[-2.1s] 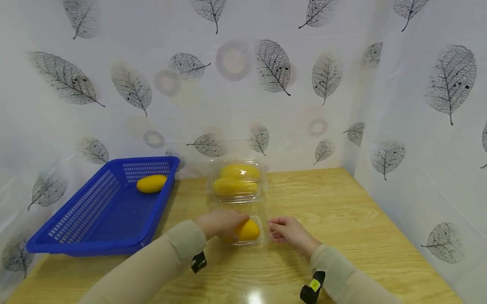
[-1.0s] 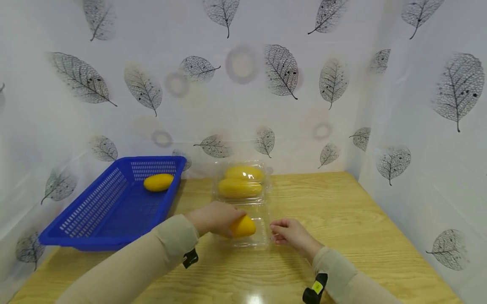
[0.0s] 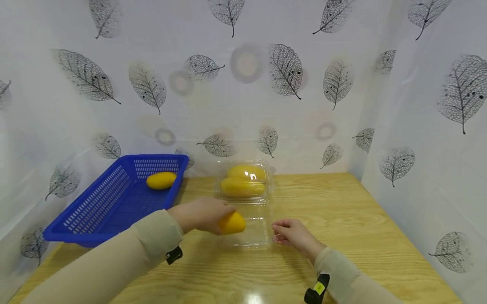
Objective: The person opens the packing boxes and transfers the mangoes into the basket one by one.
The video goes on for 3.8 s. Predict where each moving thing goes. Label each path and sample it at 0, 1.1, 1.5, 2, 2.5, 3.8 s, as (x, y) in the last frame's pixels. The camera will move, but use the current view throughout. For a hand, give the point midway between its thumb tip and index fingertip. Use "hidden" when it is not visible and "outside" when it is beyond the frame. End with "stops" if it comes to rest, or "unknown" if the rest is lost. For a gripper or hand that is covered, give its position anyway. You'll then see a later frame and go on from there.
yellow mango: (228, 222) (189, 214) (181, 211) (167, 207) (151, 207) (134, 208)
left hand: (228, 224) (190, 213) (181, 211) (170, 207) (153, 207) (135, 207)

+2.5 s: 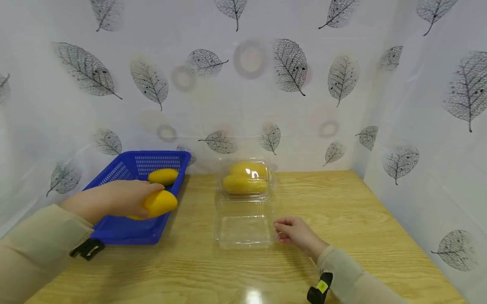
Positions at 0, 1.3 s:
yellow mango: (154, 203) (136, 204)
left hand: (156, 204) (138, 204)

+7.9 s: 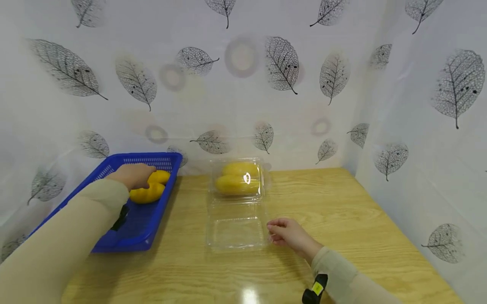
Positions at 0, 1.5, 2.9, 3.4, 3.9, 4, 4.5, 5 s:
clear plastic clamshell box: (237, 212) (235, 213) (248, 213) (258, 213) (267, 212) (270, 212) (281, 211) (284, 209)
left hand: (152, 180) (196, 217) (218, 234) (234, 230) (247, 231) (249, 231) (259, 228) (263, 219)
right hand: (269, 227) (265, 227) (279, 229) (291, 228) (301, 226) (304, 225) (314, 225) (316, 225)

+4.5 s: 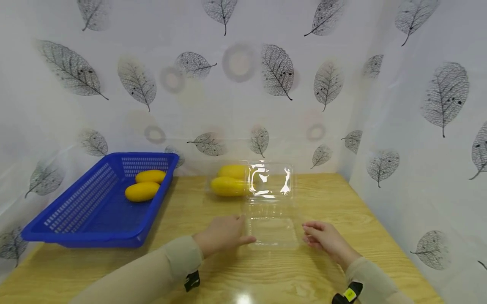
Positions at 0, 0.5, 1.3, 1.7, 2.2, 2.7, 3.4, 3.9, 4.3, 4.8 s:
clear plastic clamshell box: (272, 213) (275, 211) (282, 211) (288, 211) (295, 213) (302, 213) (310, 211) (313, 209) (315, 209) (319, 206)
left hand: (249, 229) (254, 221) (264, 219) (270, 218) (278, 218) (285, 217) (296, 212) (300, 209) (303, 208) (309, 207)
right hand: (304, 228) (306, 228) (314, 226) (320, 225) (328, 224) (334, 223) (346, 218) (350, 215) (352, 213) (356, 212)

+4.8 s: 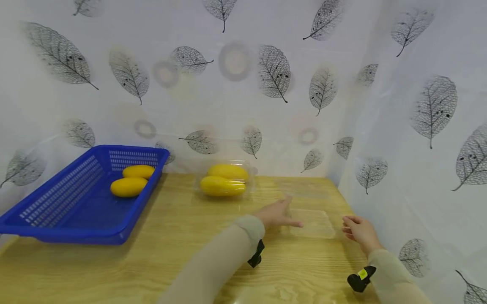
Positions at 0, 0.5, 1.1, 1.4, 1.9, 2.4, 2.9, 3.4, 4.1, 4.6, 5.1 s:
clear clamshell box with two mangoes: (225, 179) (225, 179) (225, 179) (225, 179) (225, 179) (225, 179) (225, 180) (225, 180) (226, 185) (226, 189) (227, 194)
left hand: (297, 210) (290, 207) (255, 197) (233, 189) (203, 177) (193, 182) (199, 188) (200, 189) (200, 195) (199, 201) (198, 208)
right hand: (343, 218) (345, 214) (321, 199) (295, 194) (261, 192) (257, 190) (253, 188) (252, 190) (253, 198) (253, 204) (255, 208)

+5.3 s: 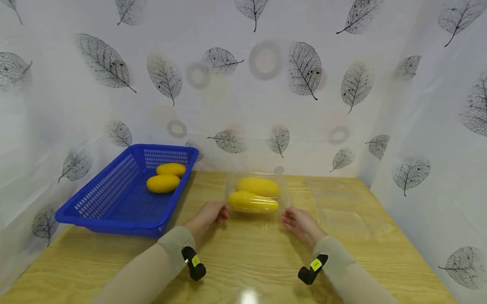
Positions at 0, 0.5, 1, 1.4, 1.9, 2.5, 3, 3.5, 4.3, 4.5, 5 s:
clear clamshell box with two mangoes: (256, 194) (256, 198) (256, 201) stops
left hand: (227, 208) (227, 213) (227, 216) (226, 219) (226, 221) (229, 210) (280, 223) (285, 224) (287, 223) (287, 223) (288, 216)
right hand: (285, 210) (287, 214) (287, 217) (288, 220) (288, 223) (291, 222) (292, 226) (292, 227) stops

